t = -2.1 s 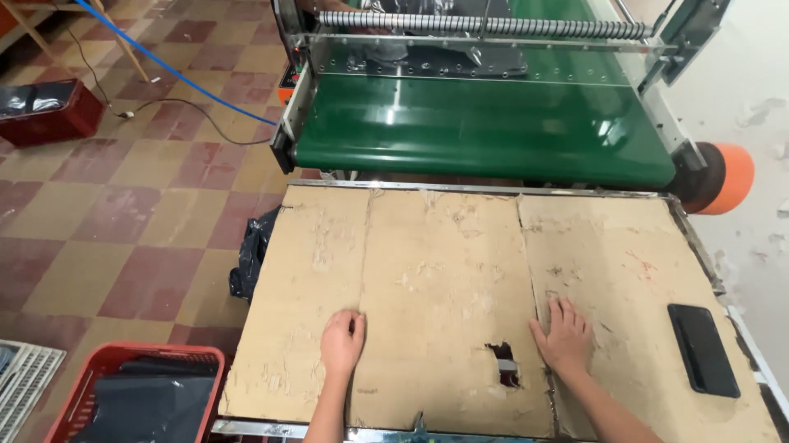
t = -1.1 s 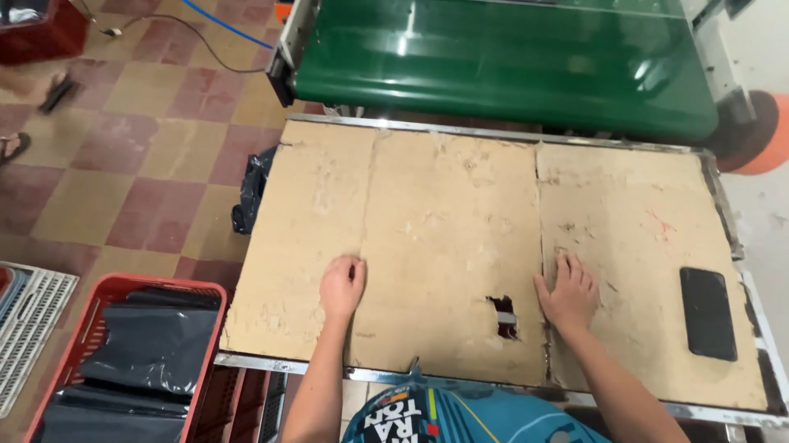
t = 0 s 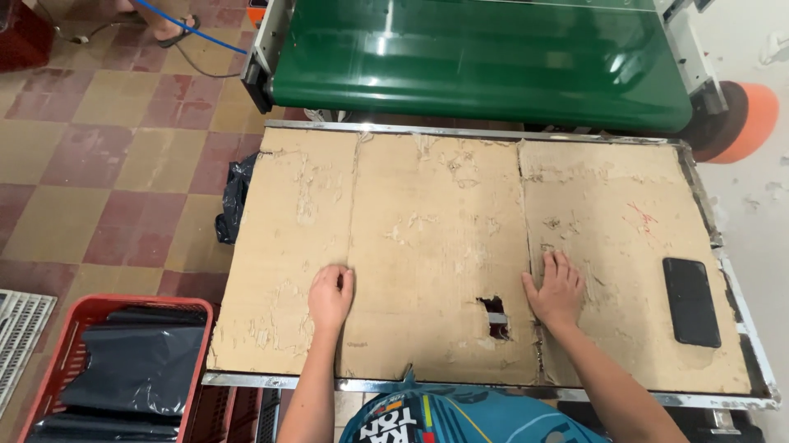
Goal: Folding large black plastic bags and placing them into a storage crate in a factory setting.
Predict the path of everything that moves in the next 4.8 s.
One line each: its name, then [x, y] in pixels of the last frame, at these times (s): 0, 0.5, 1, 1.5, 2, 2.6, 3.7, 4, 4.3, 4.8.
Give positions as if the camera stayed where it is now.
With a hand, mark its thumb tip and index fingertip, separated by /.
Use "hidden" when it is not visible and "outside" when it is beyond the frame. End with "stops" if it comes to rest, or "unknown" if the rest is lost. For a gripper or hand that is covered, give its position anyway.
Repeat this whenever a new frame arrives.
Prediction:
stack of black plastic bags: outside outside outside [446, 1] [610, 46] [506, 263] outside [436, 421] outside [549, 176]
left hand: [350, 270]/[347, 276] [349, 270]/[348, 276] [416, 162]/[411, 170] [395, 96]/[396, 113] [398, 123]/[385, 137] [281, 373]/[277, 346] outside unknown
right hand: [526, 273]/[546, 254] [526, 273]/[547, 255] [524, 277]/[544, 256] [522, 277]/[544, 255] [541, 258]/[554, 240] [527, 307]/[524, 277] outside/[742, 407] outside/[756, 430] [691, 309]/[682, 295] [577, 232]/[568, 234]

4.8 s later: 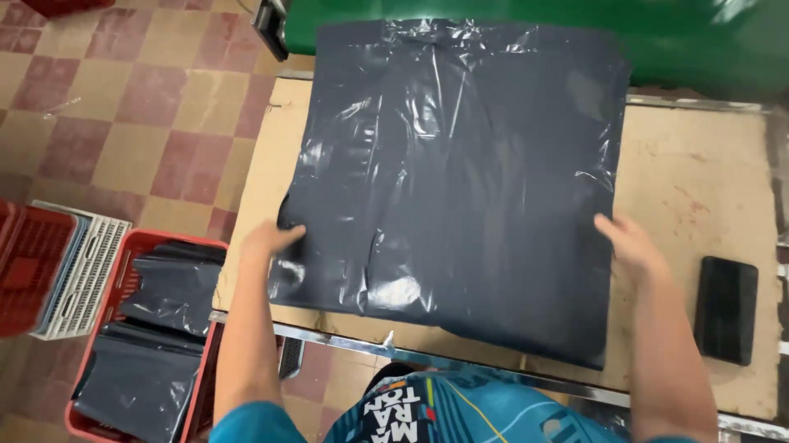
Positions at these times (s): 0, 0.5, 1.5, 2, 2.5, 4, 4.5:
stack of black plastic bags: [454, 185] [443, 190] [439, 234] [451, 204] [448, 214] [440, 253] [455, 257]
left hand: [306, 227]/[283, 236] [279, 265]/[266, 280] [399, 238]/[388, 211] [444, 207]/[438, 171] [436, 162]/[434, 158] [389, 193]/[378, 158] [339, 149]/[333, 141]
right hand: [596, 218]/[588, 217] [603, 339]/[604, 347] [470, 295]/[477, 271] [586, 132]/[630, 119] [596, 121]/[614, 114] [480, 234]/[487, 196] [602, 178]/[606, 175]

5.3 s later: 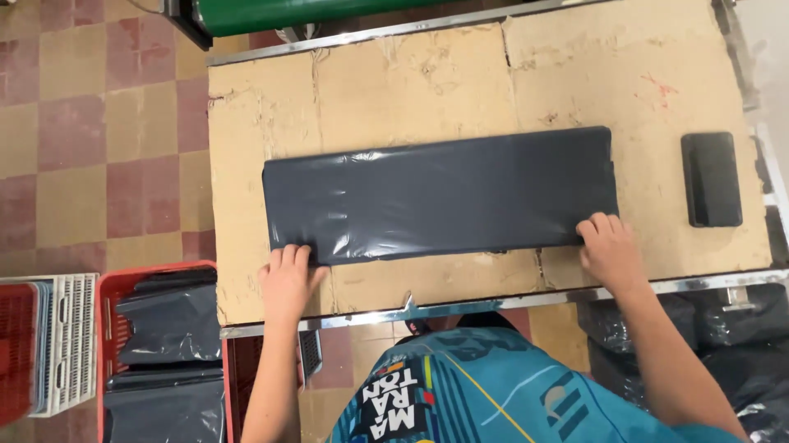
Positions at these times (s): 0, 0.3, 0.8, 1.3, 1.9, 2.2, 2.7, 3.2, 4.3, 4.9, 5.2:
stack of black plastic bags: [440, 197] [443, 198] [444, 206] [442, 200] [438, 231] [459, 248] [505, 201] [509, 208] [516, 228] outside outside
left hand: [324, 267]/[308, 251] [416, 215]/[407, 183] [373, 197]/[342, 173] [345, 201]/[313, 169] [378, 311]/[367, 310] [409, 211]/[413, 235] [412, 203]/[409, 209] [427, 210]/[409, 218] [525, 220]/[514, 207] outside outside
right hand: [588, 246]/[585, 237] [439, 227]/[445, 189] [503, 195]/[534, 156] [535, 159]/[567, 128] [387, 313]/[388, 268] [437, 294]/[436, 292] [496, 274]/[491, 262] [466, 283]/[471, 237] [570, 200]/[583, 154] outside/[214, 424] outside

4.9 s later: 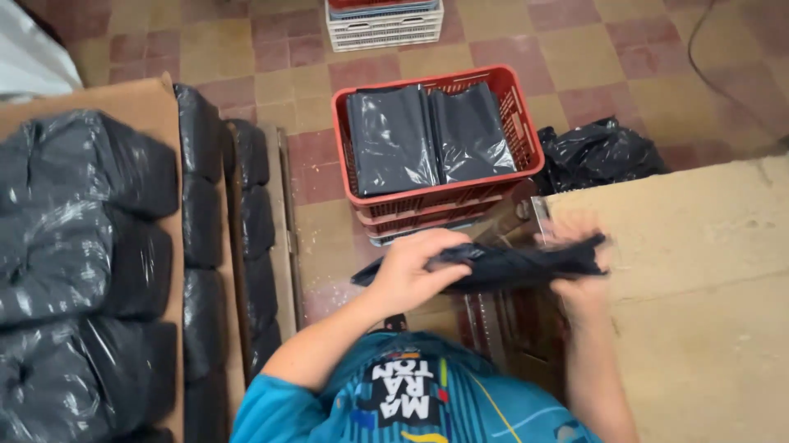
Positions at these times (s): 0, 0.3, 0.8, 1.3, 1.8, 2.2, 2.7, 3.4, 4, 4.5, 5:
stack of black plastic bags: [493, 266] [417, 191] [470, 106] [476, 127] [484, 116] stops
left hand: [472, 273]/[473, 243] [381, 166]/[363, 147] [437, 81]/[423, 76] [449, 104]/[436, 102] [489, 125]/[491, 90] [481, 128]/[486, 98] [478, 117]/[479, 92] [377, 219]/[379, 215] [379, 242]/[383, 237] [450, 334]/[451, 329] [493, 415]/[503, 398]
right hand: [532, 277]/[555, 231] [450, 221]/[454, 205] [505, 132]/[512, 131] [510, 145]/[514, 149] [464, 164]/[484, 127] [465, 161]/[480, 130] [466, 163]/[479, 136] [453, 177]/[475, 158] [485, 233]/[505, 215] [694, 438]/outside outside

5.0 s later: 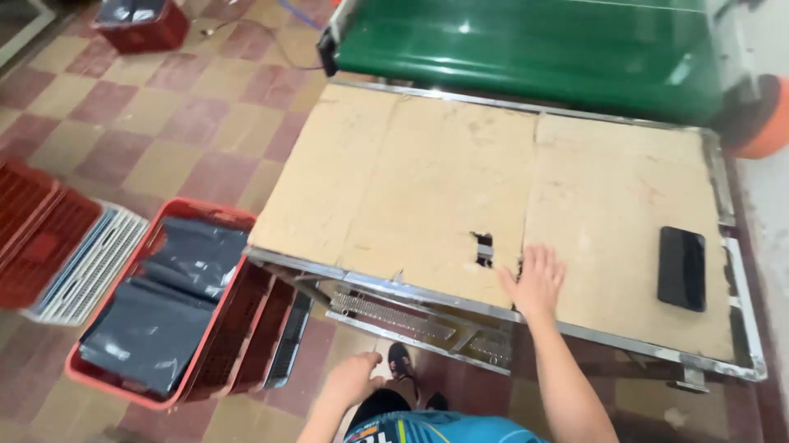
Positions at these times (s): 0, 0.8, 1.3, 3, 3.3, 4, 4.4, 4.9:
stack of black plastic bags: outside outside outside [478, 146] [487, 126] [452, 140] [442, 158] [433, 153]
left hand: [382, 380]/[379, 363] [442, 137]/[442, 143] [429, 79]/[436, 90] [216, 223]/[212, 216] unknown
right hand: [501, 266]/[529, 245] [501, 242]/[522, 227] [501, 246]/[523, 230] [604, 245]/[561, 250] [645, 267]/[631, 270] [564, 247]/[574, 254] [583, 291]/[581, 307] [571, 291]/[584, 299]

